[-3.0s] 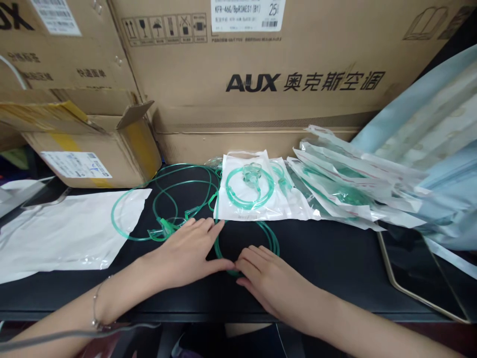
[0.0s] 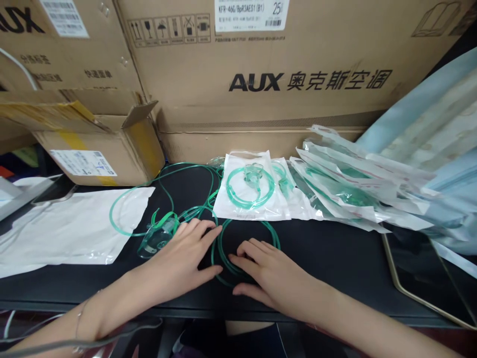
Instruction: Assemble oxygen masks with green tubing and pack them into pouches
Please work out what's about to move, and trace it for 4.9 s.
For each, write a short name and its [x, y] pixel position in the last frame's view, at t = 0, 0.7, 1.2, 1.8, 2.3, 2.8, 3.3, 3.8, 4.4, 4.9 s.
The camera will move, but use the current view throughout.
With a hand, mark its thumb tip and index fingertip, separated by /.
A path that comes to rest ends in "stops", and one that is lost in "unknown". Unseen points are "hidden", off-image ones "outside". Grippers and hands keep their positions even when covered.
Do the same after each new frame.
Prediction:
oxygen mask with green tubing: [233, 244] [213, 245] [212, 254] [215, 251] [219, 262] [221, 235] [223, 255] [223, 268] [230, 212] [238, 226]
left hand: [215, 261]/[221, 228] [172, 204]/[172, 194] [189, 231]/[194, 217] [200, 211]/[201, 196] [202, 237]/[216, 222] [216, 207]/[219, 203] [208, 223]/[218, 220] [200, 234]/[208, 219] [211, 197]/[214, 197] [220, 207]/[233, 182]
right hand: [236, 291]/[229, 260] [251, 280]/[237, 277] [254, 282]/[239, 285] [258, 284]/[239, 283] [255, 295]/[239, 297] [263, 265]/[253, 258] [258, 247]/[261, 245] [262, 256]/[255, 253] [261, 192]/[254, 186] [263, 196]/[259, 185]

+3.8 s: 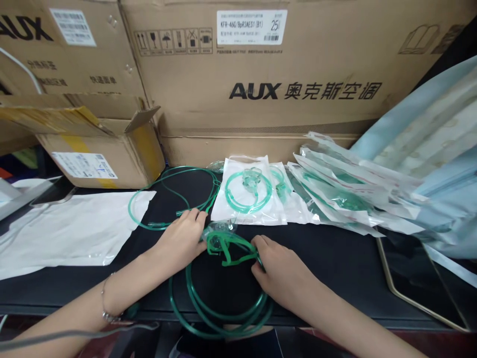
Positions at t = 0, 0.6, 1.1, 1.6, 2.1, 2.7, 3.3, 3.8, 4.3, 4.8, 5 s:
oxygen mask with green tubing: [222, 271] [230, 215] [238, 229] [238, 231] [238, 231] [235, 232] [240, 231] [241, 231] [239, 234] [237, 236] [243, 237]
white pouch with clear front: [78, 230] [78, 230] [78, 230] [78, 230] [78, 230] [78, 230] [78, 230] [78, 230] [78, 230] [78, 230] [57, 231]
left hand: [199, 236]/[207, 221] [211, 200]/[214, 200] [219, 210]/[232, 185] [222, 209]/[230, 186] [228, 205]/[226, 175] [221, 202]/[223, 177] [230, 205]/[229, 177] [230, 204]/[227, 177] [224, 206]/[223, 183] [209, 218]/[211, 185] [139, 222]/[133, 206]
right hand: [261, 259]/[254, 256] [260, 196]/[253, 190] [262, 200]/[258, 188] [257, 196]/[251, 196] [230, 195]/[225, 197] [233, 204]/[232, 205] [233, 193]/[225, 197] [229, 191]/[227, 195] [230, 196]/[220, 194] [246, 189]/[232, 182] [282, 202]/[266, 192]

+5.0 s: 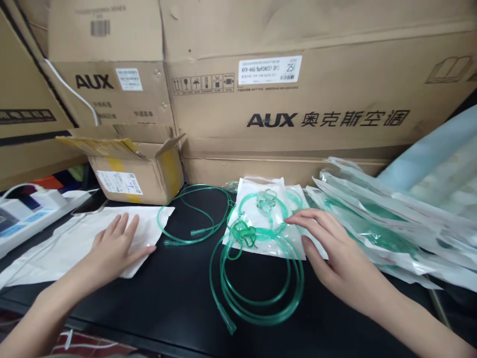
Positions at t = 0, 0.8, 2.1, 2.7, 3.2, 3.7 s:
oxygen mask with green tubing: [257, 268] [257, 268] [256, 268] [229, 269] [228, 266] [249, 272]
white pouch with clear front: [88, 242] hidden [273, 199] [271, 199] [262, 202] [258, 195]
right hand: [301, 235]/[283, 222] [318, 210]/[320, 172] [291, 205]/[282, 208] [281, 198]/[278, 205] [271, 197]/[268, 202] [272, 204]/[267, 208]

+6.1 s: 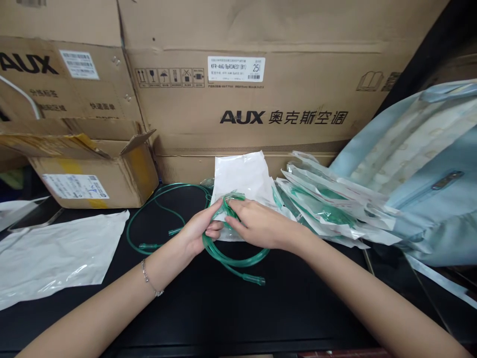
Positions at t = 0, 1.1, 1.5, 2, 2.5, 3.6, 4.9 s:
oxygen mask with green tubing: [233, 234] [232, 228] [235, 235] [232, 233] [235, 233] [233, 235] [225, 214]
white pouch with clear front: [241, 185] [232, 194] [233, 196] [230, 195] [228, 195] [230, 195] [221, 195]
left hand: [223, 199]/[226, 207] [215, 210]/[220, 215] [217, 210]/[220, 216] [218, 210]/[220, 215] [217, 210]/[221, 217] [214, 207]/[220, 214] [212, 223]/[207, 195]
right hand: [229, 217]/[228, 213] [235, 219]/[229, 217] [245, 220]/[231, 219] [229, 233]/[218, 228] [219, 217]/[224, 220] [217, 305]/[220, 265] [231, 248]/[215, 230]

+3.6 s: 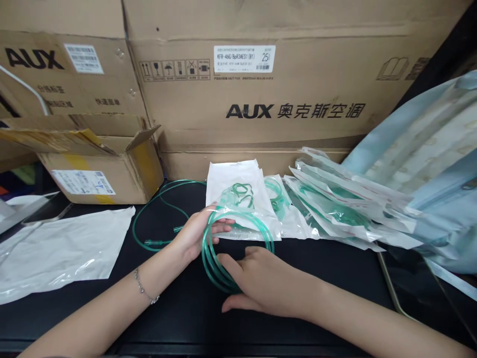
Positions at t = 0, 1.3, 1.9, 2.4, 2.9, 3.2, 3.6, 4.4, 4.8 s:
oxygen mask with green tubing: [238, 234] [231, 212] [232, 220] [232, 231] [230, 220] [224, 220] [232, 218] [257, 151] [245, 150]
white pouch with clear front: [236, 193] [226, 192] [229, 195] [229, 204] [227, 201] [221, 200] [229, 202] [235, 159] [242, 186]
left hand: [219, 205]/[226, 212] [217, 221]/[212, 193] [213, 215]/[205, 195] [211, 232]/[205, 216] [215, 225]/[205, 208] [207, 220]/[199, 213] [211, 214]/[204, 213] [246, 139]/[242, 131] [240, 152]/[233, 152]
right hand: [223, 305]/[225, 264] [237, 248]/[220, 228] [258, 220]/[254, 228] [254, 216]/[255, 225] [251, 211]/[252, 215] [246, 215]/[248, 206] [249, 212]/[253, 216] [261, 113]/[247, 108] [325, 86]/[304, 131]

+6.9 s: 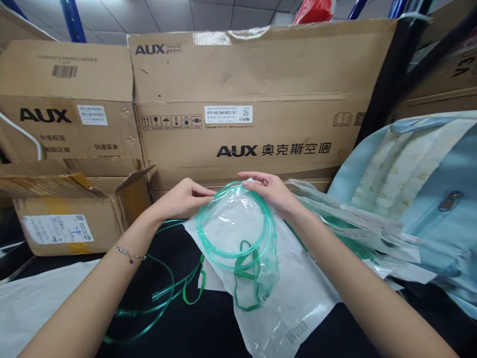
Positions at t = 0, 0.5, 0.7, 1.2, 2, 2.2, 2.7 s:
oxygen mask with green tubing: [240, 244] [240, 252] [248, 259] [247, 260] [240, 246] [232, 233] [229, 241]
white pouch with clear front: [265, 273] [263, 282] [265, 282] [259, 276] [250, 260] [237, 246] [234, 247]
left hand: [219, 198]/[224, 193] [222, 202]/[225, 195] [230, 218]/[231, 214] [224, 217]/[228, 212] [217, 202]/[218, 195] [216, 189]/[211, 195] [211, 201]/[208, 192]
right hand: [241, 183]/[236, 175] [239, 189]/[235, 186] [235, 191]/[234, 188] [240, 178]/[239, 176] [250, 171]/[246, 170] [239, 190]/[234, 185] [233, 201]/[233, 191]

